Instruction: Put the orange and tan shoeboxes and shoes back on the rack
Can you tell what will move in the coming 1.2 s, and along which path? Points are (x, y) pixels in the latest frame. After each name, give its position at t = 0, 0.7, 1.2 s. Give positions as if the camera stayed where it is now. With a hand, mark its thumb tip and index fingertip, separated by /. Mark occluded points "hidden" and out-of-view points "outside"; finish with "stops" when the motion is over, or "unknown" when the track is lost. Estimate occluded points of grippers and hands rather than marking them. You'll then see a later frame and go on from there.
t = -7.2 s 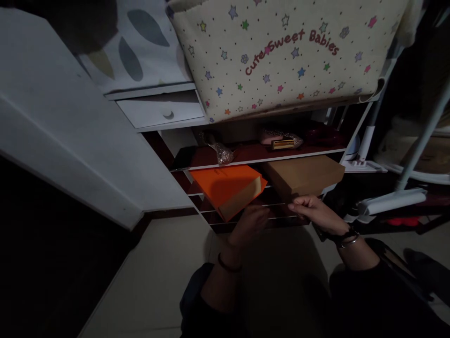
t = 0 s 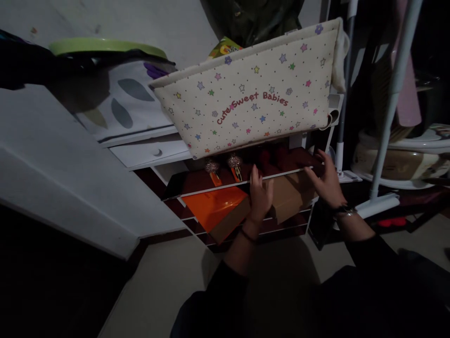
left hand: (274, 180)/(257, 165) (258, 203)/(255, 196) (257, 196)/(256, 192)
right hand: (304, 170)/(315, 150) (306, 197)/(311, 189) (301, 195)/(306, 185)

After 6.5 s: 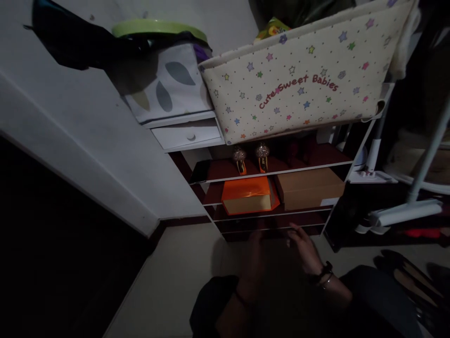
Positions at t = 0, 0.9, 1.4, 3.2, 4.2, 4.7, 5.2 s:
tan shoebox: (309, 189) (309, 189) (309, 189) (317, 188) (362, 235) (325, 201) (310, 190)
left hand: (271, 227)/(272, 225) (290, 246)/(267, 187) (293, 227)/(284, 221) (296, 219)/(295, 213) (275, 208)/(282, 208) (272, 209)/(277, 203) (256, 213)/(259, 213)
right hand: (288, 230)/(289, 224) (316, 230)/(320, 180) (313, 221)/(309, 200) (309, 207)/(302, 196) (393, 275)/(430, 248) (363, 225)/(353, 222) (319, 235)/(315, 232)

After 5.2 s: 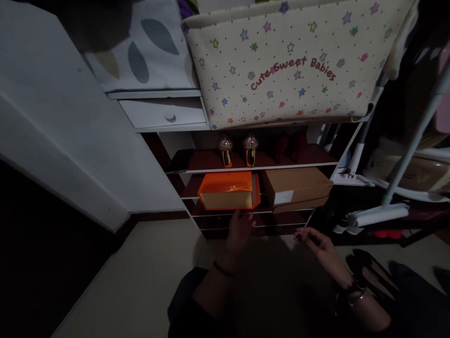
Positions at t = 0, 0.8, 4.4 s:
orange shoebox: (229, 190) (212, 193) (219, 193)
left hand: (239, 210)/(243, 210) (210, 211)/(223, 203) (212, 215)/(213, 209)
right hand: (302, 235)/(298, 232) (229, 219)/(216, 202) (301, 152)/(316, 135)

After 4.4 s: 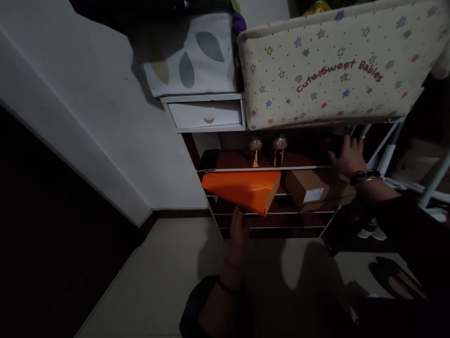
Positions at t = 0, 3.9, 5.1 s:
dark red shoe: (336, 143) (356, 150) (356, 150)
left hand: (240, 210)/(239, 204) (303, 191)/(294, 211) (276, 178)/(276, 205)
right hand: (327, 151)/(343, 133) (309, 189)/(313, 204) (358, 177)/(341, 203)

